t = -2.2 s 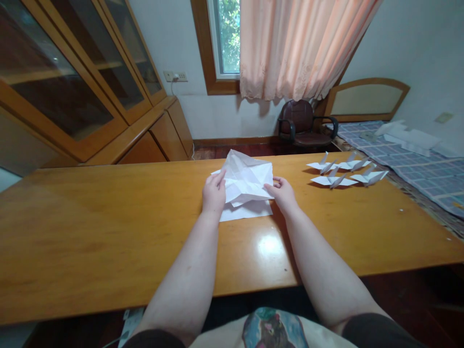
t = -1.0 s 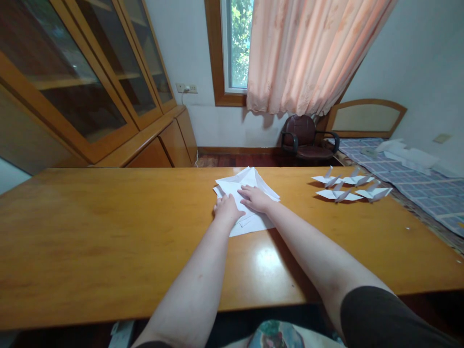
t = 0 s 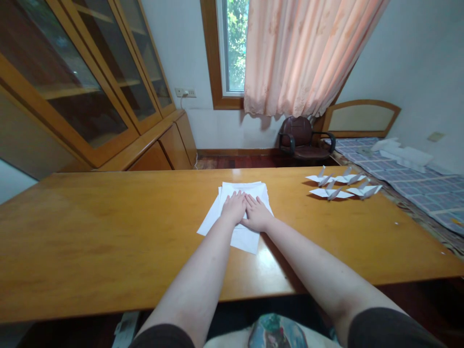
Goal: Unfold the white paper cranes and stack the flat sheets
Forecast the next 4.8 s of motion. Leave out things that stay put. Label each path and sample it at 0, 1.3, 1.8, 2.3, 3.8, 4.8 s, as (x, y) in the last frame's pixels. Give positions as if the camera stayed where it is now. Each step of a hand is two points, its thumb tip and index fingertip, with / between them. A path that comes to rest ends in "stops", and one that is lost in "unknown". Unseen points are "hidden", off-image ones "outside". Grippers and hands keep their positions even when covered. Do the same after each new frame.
creased white paper sheet: (245, 200) (244, 204) (239, 215) (244, 214) (238, 197) (238, 197)
stack of white paper sheets: (239, 228) (240, 232) (239, 228) (245, 226) (240, 216) (240, 216)
white paper crane: (331, 193) (331, 193) (331, 193) (331, 193) (251, 201) (246, 211)
left hand: (244, 202)/(246, 194) (223, 213)/(212, 206) (223, 216)/(215, 209) (247, 224)/(243, 206) (241, 201)/(239, 192) (240, 201)/(240, 196)
right hand: (238, 221)/(242, 198) (263, 218)/(267, 212) (260, 230)/(259, 229) unknown

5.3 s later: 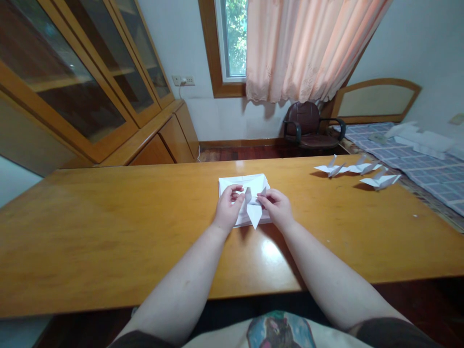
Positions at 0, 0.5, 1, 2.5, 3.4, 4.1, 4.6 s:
white paper crane: (253, 207) (255, 207) (255, 206) (260, 193) (251, 198) (249, 201) (249, 201)
left hand: (245, 195)/(243, 190) (249, 198)/(248, 198) (249, 200)/(248, 199) (258, 206)/(253, 188) (248, 200)/(246, 189) (242, 193)/(241, 192) (244, 195)/(238, 193)
right hand: (258, 198)/(258, 200) (261, 196)/(260, 198) (259, 198)/(259, 199) (265, 192)/(266, 189) (256, 200)/(256, 196) (256, 203)/(253, 202) (255, 206)/(252, 205)

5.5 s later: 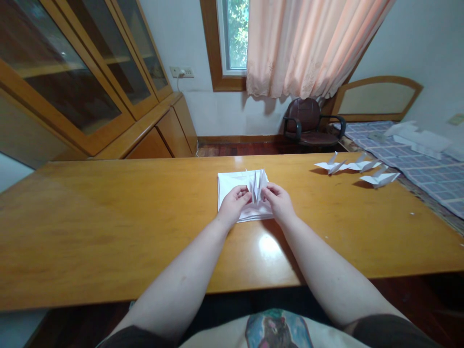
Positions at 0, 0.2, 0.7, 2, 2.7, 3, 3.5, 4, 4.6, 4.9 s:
white paper crane: (257, 189) (256, 188) (257, 187) (255, 189) (253, 193) (262, 184) (251, 183) (250, 183) (229, 180) (239, 184)
left hand: (253, 194)/(251, 191) (251, 193)/(249, 192) (253, 197)/(253, 195) (247, 198)/(251, 180) (246, 198)/(250, 198) (245, 198)/(248, 196) (253, 198)/(245, 184) (244, 191)/(242, 184) (230, 185)/(228, 183) (234, 185)/(232, 185)
right hand: (262, 189)/(261, 192) (261, 190)/(261, 192) (253, 202)/(259, 190) (258, 193)/(259, 189) (259, 193)/(258, 195) (269, 185)/(265, 183) (258, 196)/(255, 182) (255, 202)/(253, 185) (250, 202)/(250, 183) (253, 196)/(252, 199)

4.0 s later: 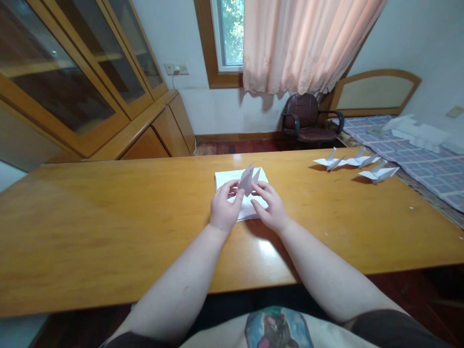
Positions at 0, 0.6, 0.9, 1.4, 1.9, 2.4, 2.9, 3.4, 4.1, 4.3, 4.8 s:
white paper crane: (248, 182) (226, 179) (237, 183) (247, 190) (249, 192) (253, 190) stops
left hand: (242, 191)/(240, 183) (227, 185)/(226, 183) (231, 185)/(230, 184) (244, 189)/(243, 189) (250, 196)/(241, 191) (250, 199)/(248, 188) (244, 195)/(246, 185) (246, 189)/(244, 191) (250, 192)/(247, 188) (249, 191)/(247, 193) (254, 200)/(253, 189)
right hand: (253, 201)/(251, 184) (249, 202)/(248, 182) (252, 195)/(251, 198) (250, 196)/(254, 200) (252, 198)/(255, 193) (257, 191)/(263, 192) (258, 191)/(264, 192) (251, 196)/(255, 185) (255, 191)/(258, 193) (256, 192)/(260, 196) (254, 199)/(258, 197)

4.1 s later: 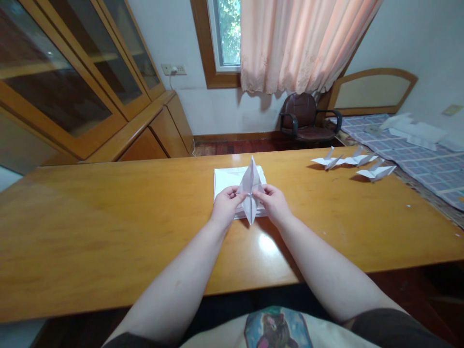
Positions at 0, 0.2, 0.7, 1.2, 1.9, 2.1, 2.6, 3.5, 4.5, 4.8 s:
white paper crane: (251, 191) (251, 191) (251, 189) (245, 181) (242, 183) (248, 190) (248, 191) (249, 187) (253, 191) (252, 190)
right hand: (253, 192)/(256, 193) (254, 192)/(258, 196) (252, 199)/(256, 197) (256, 195)/(254, 188) (256, 198)/(251, 189) (259, 191)/(256, 188) (259, 188)/(260, 183) (251, 192)/(252, 199) (253, 192)/(252, 192) (253, 191)/(251, 191)

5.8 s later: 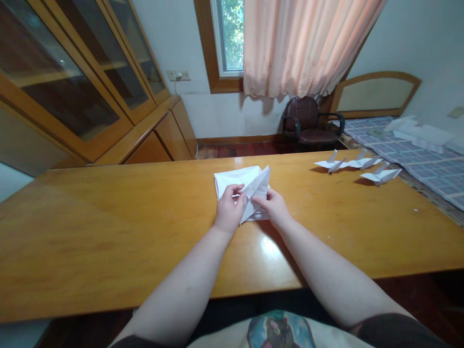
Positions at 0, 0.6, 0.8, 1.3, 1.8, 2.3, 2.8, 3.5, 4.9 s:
left hand: (244, 194)/(243, 188) (247, 197)/(246, 195) (243, 197)/(244, 197) (243, 197)/(244, 197) (234, 198)/(242, 196) (253, 201)/(252, 192) (251, 197)/(248, 201) (248, 197)/(242, 192) (240, 189)/(239, 187)
right hand: (254, 198)/(253, 194) (254, 196)/(254, 198) (255, 195)/(255, 197) (254, 198)/(253, 197) (257, 195)/(255, 199) (255, 198)/(252, 200) (260, 194)/(258, 206) (266, 195)/(259, 199) (256, 198)/(253, 195)

